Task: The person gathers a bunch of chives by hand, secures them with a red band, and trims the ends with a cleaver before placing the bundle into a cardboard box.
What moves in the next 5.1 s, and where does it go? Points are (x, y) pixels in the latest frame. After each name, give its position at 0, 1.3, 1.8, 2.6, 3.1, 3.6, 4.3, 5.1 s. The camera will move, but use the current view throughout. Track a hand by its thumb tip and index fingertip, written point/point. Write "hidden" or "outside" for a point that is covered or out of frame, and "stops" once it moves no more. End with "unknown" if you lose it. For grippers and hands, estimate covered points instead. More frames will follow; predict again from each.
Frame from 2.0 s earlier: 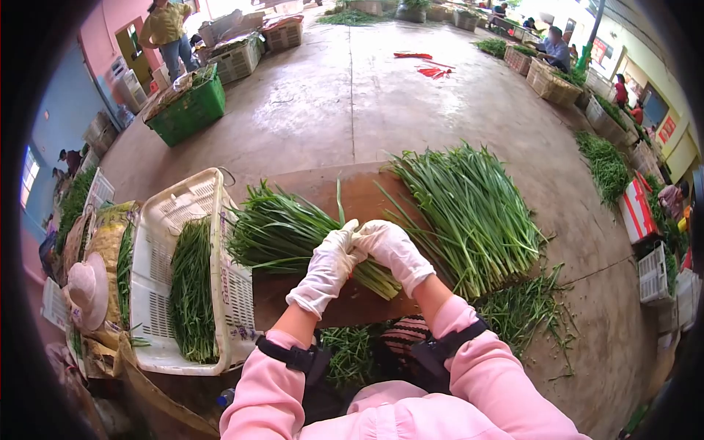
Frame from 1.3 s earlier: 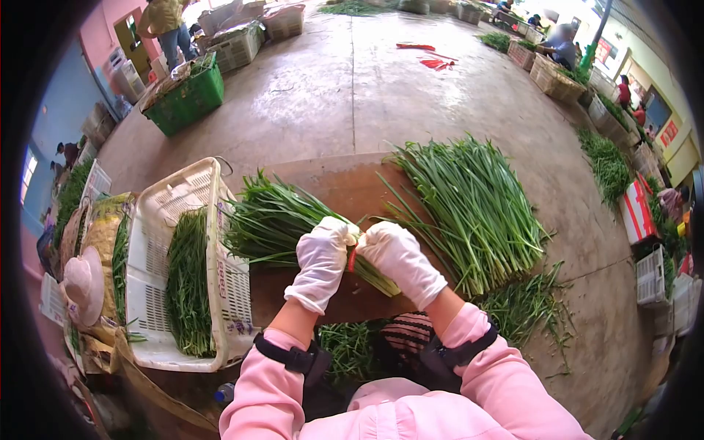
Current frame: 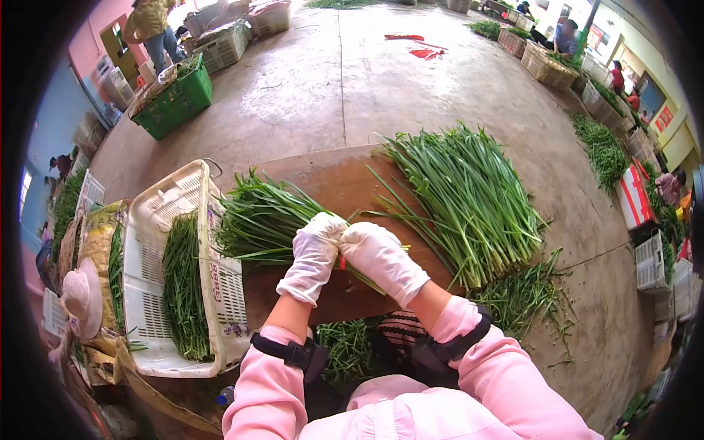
bundle of green chives: (292, 228) (291, 230) (291, 230) (293, 228) (298, 226) (301, 227) (342, 233) (360, 260)
red tie band: (342, 262) hidden (341, 242) (346, 246) (345, 247) (345, 252) hidden hidden
left hand: (340, 229)/(339, 224) (379, 253)/(371, 251) (391, 265)/(393, 268) (348, 243)/(340, 250) (328, 222)/(328, 228) (345, 238)/(333, 248) (381, 283)/(411, 227) (394, 257)/(385, 203)
right hand: (342, 246)/(347, 247) (379, 179)/(339, 174) (358, 205)/(346, 204) (356, 237)/(357, 231) (352, 230)/(345, 218) (350, 233)/(354, 232) (509, 279)/(511, 272) (490, 379)/(490, 380)

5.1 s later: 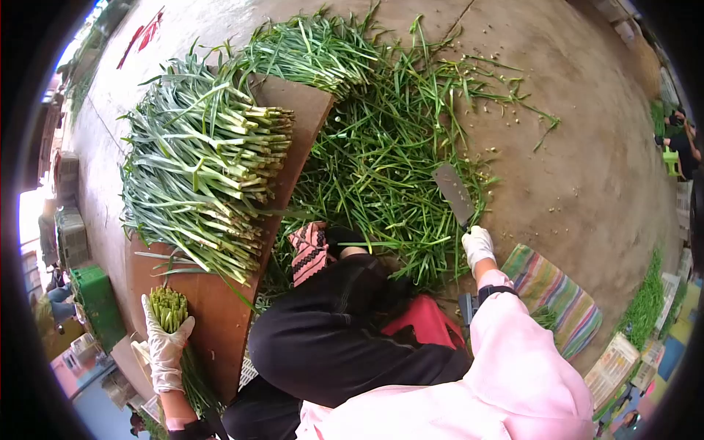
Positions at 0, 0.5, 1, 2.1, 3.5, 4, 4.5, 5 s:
bundle of green chives: (185, 346) (171, 354) (160, 359) (163, 368) (161, 372) (161, 368) (158, 391) outside
black-handled cleaver: (455, 198) (477, 207) (448, 139) (165, 333) (148, 305) (154, 311) (155, 301) (142, 344)
left hand: (189, 322)/(147, 293) (182, 350)/(130, 317) (194, 328)/(143, 290) (186, 305)/(175, 298) (188, 320)/(163, 304) (188, 319)/(161, 299) (183, 345)/(153, 325) outside/(139, 420)
right hand: (468, 235)/(471, 231) (487, 223)/(485, 230) (464, 229)/(470, 198) (200, 359)/(203, 341) (165, 323)/(179, 314) (179, 331)/(192, 321) (169, 314)/(193, 312) outside/(128, 388)

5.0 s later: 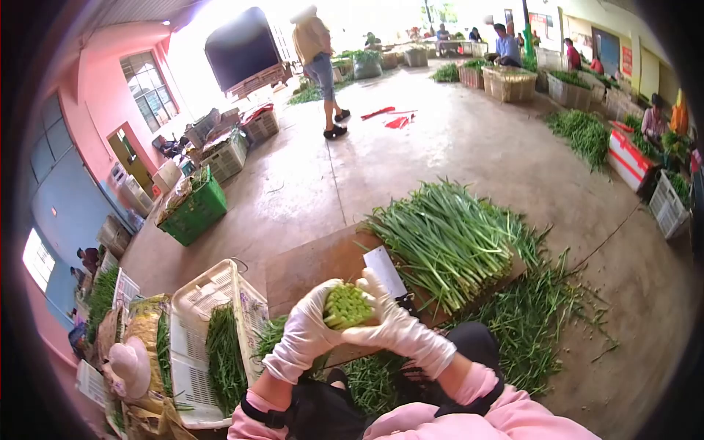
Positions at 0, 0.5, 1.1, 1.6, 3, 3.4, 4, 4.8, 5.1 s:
bundle of green chives: (324, 321) (321, 345) (363, 386) (365, 376) (370, 378) (341, 393) (331, 366) (336, 367) (360, 368)
red tie band: hidden (329, 338) (359, 381) (361, 371) (365, 379) (336, 386) (316, 358) (335, 357) (355, 368)
left hand: (361, 326)/(343, 284) (337, 359)/(286, 285) (392, 392)/(380, 348) (384, 385)/(373, 353) (383, 393)/(373, 357) (349, 397)/(323, 333) (344, 380)/(326, 338) (362, 375)/(335, 337) (374, 387)/(356, 347)
right hand: (346, 342)/(371, 270) (350, 306)/(357, 267) (338, 352)/(353, 285) (367, 347)/(394, 261) (384, 312)/(389, 267) (306, 344)/(303, 306) (286, 340)/(269, 322) (330, 321)/(330, 315) (378, 223)/(379, 187)

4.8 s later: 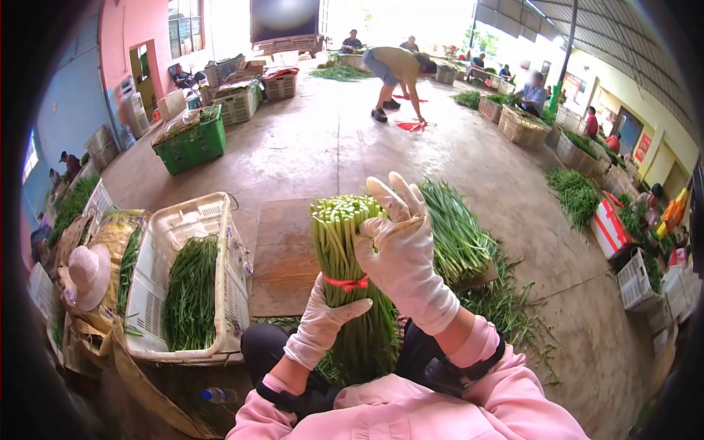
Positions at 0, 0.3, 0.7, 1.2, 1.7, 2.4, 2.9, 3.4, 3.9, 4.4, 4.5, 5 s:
bundle of green chives: (352, 288) (365, 300) (361, 301) (377, 308) (375, 304) (308, 266) (291, 272) (273, 267) (272, 266) (278, 257) (282, 255) (283, 253)
red tie band: (347, 284) (361, 299) (357, 295) (376, 308) (372, 303) (292, 293) (316, 308) (304, 301) (306, 292) (318, 300) (323, 304) (324, 301)
left hand: (368, 305)/(351, 265) (375, 321)/(365, 281) (371, 321)/(368, 284) (392, 329)/(382, 288) (384, 328)/(383, 287) (293, 271)/(313, 261) (276, 262)/(307, 254) (270, 261)/(287, 252) (261, 260)/(284, 249) (279, 261)/(296, 251) (283, 262)/(300, 253) (285, 265)/(293, 248)
right hand: (370, 237)/(370, 232) (444, 163)/(453, 141) (522, 214)/(547, 191) (379, 260)/(379, 253) (407, 252)/(413, 224) (330, 345)/(266, 300) (338, 300)/(341, 281) (355, 309)/(361, 281) (330, 331)/(341, 267) (323, 319)/(340, 264) (315, 325)/(332, 264) (320, 316)/(329, 257)

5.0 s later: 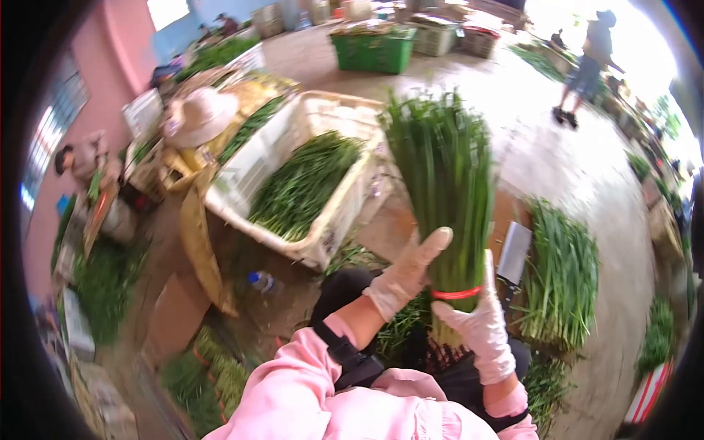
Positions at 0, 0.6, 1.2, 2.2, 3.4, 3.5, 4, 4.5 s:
bundle of green chives: (449, 214) (159, 251) (178, 379) (189, 375) hidden hidden hidden hidden
red tie band: (455, 294) (204, 292) (193, 372) hidden hidden hidden hidden hidden
black-handled cleaver: (513, 260) hidden hidden hidden (519, 262) (518, 263) (612, 310) (550, 409)
left hand: (448, 233)/(460, 216) (154, 262)/(169, 232) (175, 377)/(179, 378) (220, 371)/(203, 347) (243, 315)/(226, 289) (253, 299)/(236, 270) (406, 262)/(411, 227) (446, 276)/(452, 247)
right hand: (438, 305)/(488, 250) (324, 294)/(305, 213) (404, 264)/(408, 233) (428, 299)/(435, 265) (500, 304)/(508, 302) (506, 303)/(511, 301) (590, 369)/(589, 352) (520, 419)/(524, 417)

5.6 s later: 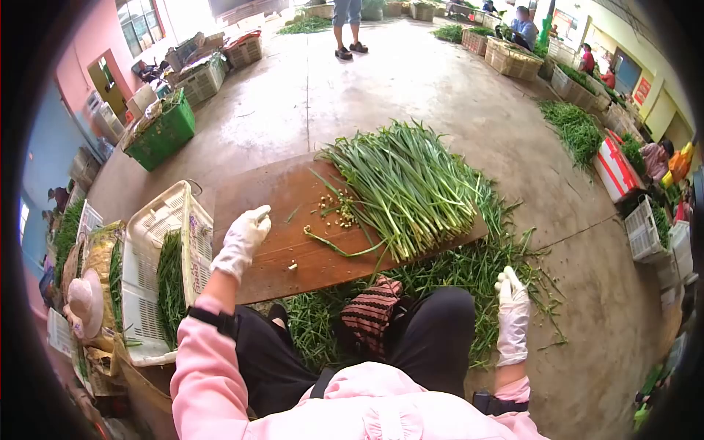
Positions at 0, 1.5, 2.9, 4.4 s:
left hand: (269, 220)/(268, 206) (363, 210)/(362, 195) (338, 330)/(346, 321) (258, 213)/(275, 211)
right hand: (506, 281)/(506, 269) (383, 206)/(388, 175) (431, 181)/(438, 172) (316, 306)/(313, 304)

